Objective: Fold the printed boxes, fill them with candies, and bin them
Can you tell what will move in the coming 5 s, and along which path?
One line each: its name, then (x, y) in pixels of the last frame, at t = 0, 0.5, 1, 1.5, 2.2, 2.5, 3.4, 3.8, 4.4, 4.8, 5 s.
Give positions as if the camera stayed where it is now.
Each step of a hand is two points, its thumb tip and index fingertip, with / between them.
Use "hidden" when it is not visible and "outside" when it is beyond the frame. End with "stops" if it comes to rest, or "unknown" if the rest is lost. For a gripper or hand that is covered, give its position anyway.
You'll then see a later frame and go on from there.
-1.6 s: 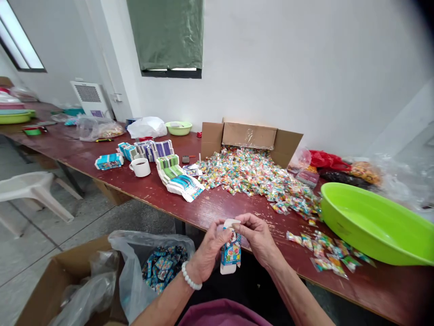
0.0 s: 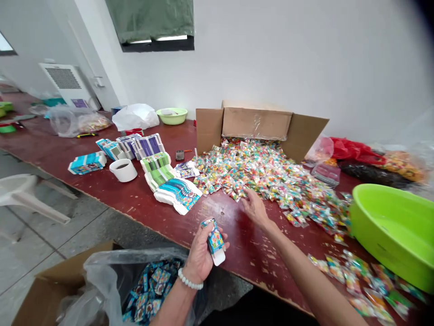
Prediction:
blue printed candy box: (214, 240) (209, 239) (217, 242) (241, 270) (241, 264) (239, 264) (234, 273) (236, 276) (203, 276) hidden hidden
clear packet of colorful candies: hidden hidden (232, 224) (247, 232) hidden hidden hidden hidden hidden hidden hidden
left hand: (213, 221)/(214, 222) (214, 235)/(207, 224) (213, 236)/(208, 233) (252, 272)/(248, 253) (240, 242)/(248, 247) (237, 242)/(246, 245) (232, 242)/(240, 245) (236, 249)/(248, 248) (200, 254)/(206, 248) (180, 218)/(173, 217) (183, 205)/(179, 211)

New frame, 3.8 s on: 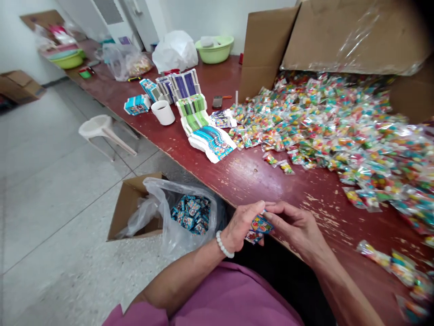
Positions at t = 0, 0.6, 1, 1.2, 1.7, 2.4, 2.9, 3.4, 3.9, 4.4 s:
blue printed candy box: (258, 227) (224, 215) hidden hidden hidden hidden hidden hidden hidden hidden
blue printed candy box: (221, 148) (221, 148) (221, 148) (219, 148) (218, 158) (247, 222) (247, 201) (259, 201) (258, 217) (255, 213)
left hand: (265, 204)/(280, 208) (224, 198)/(231, 195) (209, 164)/(203, 162) (213, 154)/(209, 158) (209, 163)/(209, 160) (249, 230)/(261, 234) (269, 211)/(264, 208) (262, 203)/(255, 182) (265, 204)/(255, 186) (255, 187)/(268, 211)
right hand: (267, 215)/(264, 216) (222, 230)/(222, 198) (239, 199)/(241, 183) (240, 199)/(240, 186) (248, 191)/(250, 180) (253, 202)/(247, 195) (254, 193)/(243, 198) (265, 193)/(267, 184) (272, 200)/(268, 203) (266, 194)/(264, 200)

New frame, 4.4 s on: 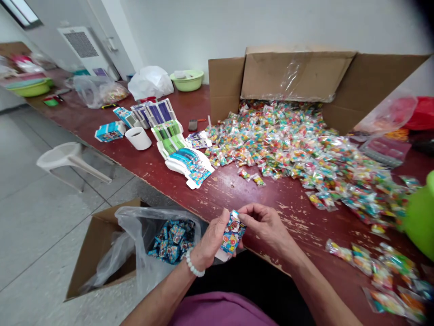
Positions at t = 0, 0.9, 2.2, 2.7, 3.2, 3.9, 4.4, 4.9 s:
blue printed candy box: (231, 234) (227, 210) (230, 234) stops
clear packet of colorful candies: (258, 180) (255, 176) (240, 220) hidden hidden hidden hidden hidden
left hand: (227, 207)/(245, 229) (230, 203)/(231, 200) (238, 244)/(242, 222) (240, 232)/(244, 221) (232, 213)/(237, 210) (228, 206)/(240, 211) (220, 203)/(239, 205) (223, 204)/(243, 209)
right hand: (237, 214)/(238, 219) (254, 181)/(253, 180) (244, 217)/(243, 217) (243, 218)/(240, 224) (237, 218)/(233, 219) (233, 217)/(226, 217) (233, 221)/(240, 218) (236, 222)/(238, 213)

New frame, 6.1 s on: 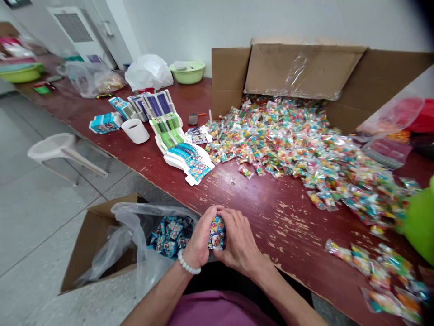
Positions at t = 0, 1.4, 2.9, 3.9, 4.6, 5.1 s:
blue printed candy box: (199, 170) (231, 198) (235, 222) (234, 235) stops
blue printed candy box: hidden (235, 186) (229, 195) stops
left hand: (216, 210)/(223, 207) (222, 208)/(217, 213) (236, 220)/(229, 201) (229, 207)/(244, 232) (234, 210)/(247, 229) (234, 212)/(243, 238)
right hand: (218, 245)/(215, 214) (245, 191)/(244, 194) (241, 210)/(241, 203) (236, 213)/(236, 215) (239, 217)/(241, 221) (237, 218)/(240, 223)

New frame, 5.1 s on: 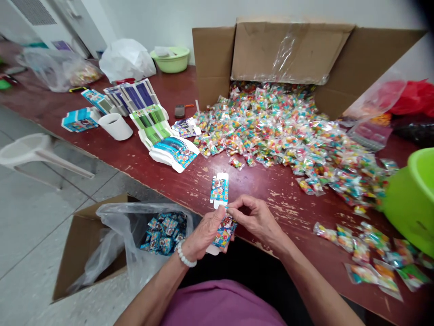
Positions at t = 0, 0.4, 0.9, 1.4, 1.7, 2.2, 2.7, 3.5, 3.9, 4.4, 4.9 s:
blue printed candy box: (223, 233) (222, 236) (222, 235) (219, 232) (217, 215) (206, 276) (206, 241) (222, 243) (222, 243) (216, 243) (218, 239)
clear packet of colorful candies: (236, 163) (236, 163) (236, 163) (236, 163) (236, 163) (234, 167) (229, 216) (232, 222) (232, 222) hidden hidden
left hand: (224, 206)/(235, 230) (227, 210)/(237, 212) (226, 209)/(235, 205) (217, 202)/(233, 202) (219, 201)/(222, 192) (210, 272)/(211, 257) (213, 243)/(216, 235) (228, 247)/(230, 233) (229, 249)/(231, 234) (220, 224)/(230, 225) (221, 219)/(226, 216)
right hand: (227, 212)/(230, 217) (227, 210)/(229, 214) (228, 216)/(232, 222) (223, 221)/(225, 220) (229, 190)/(224, 187) (235, 168)/(238, 170) (235, 210)/(236, 204) (238, 214)/(246, 215) (239, 214)/(245, 217) (229, 229)/(224, 224) (227, 228)/(224, 221)

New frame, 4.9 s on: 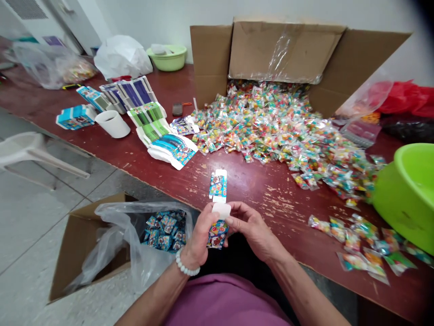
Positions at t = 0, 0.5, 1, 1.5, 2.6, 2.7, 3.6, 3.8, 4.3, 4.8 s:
blue printed candy box: (218, 230) (219, 231) (219, 239) (213, 239) hidden hidden hidden hidden hidden hidden
blue printed candy box: (218, 186) (218, 186) (218, 186) (218, 186) (217, 208) (216, 218) (224, 251) (230, 241) (235, 220) (236, 231)
left hand: (221, 211)/(225, 209) (218, 204)/(229, 204) (214, 206)/(232, 206) (218, 213)/(230, 208) (222, 214)/(220, 205) (224, 225)/(227, 216) (245, 267)/(240, 256) (250, 270)/(243, 252) (250, 235)/(244, 224) (240, 225)/(238, 212)
right hand: (227, 219)/(224, 213) (227, 215)/(228, 218) (220, 222)/(222, 226) (216, 232)/(215, 227) (219, 199)/(221, 184) (219, 208)/(219, 196) (235, 243)/(236, 238) (241, 253)/(244, 254) (246, 218)/(242, 227) (245, 215)/(243, 220)

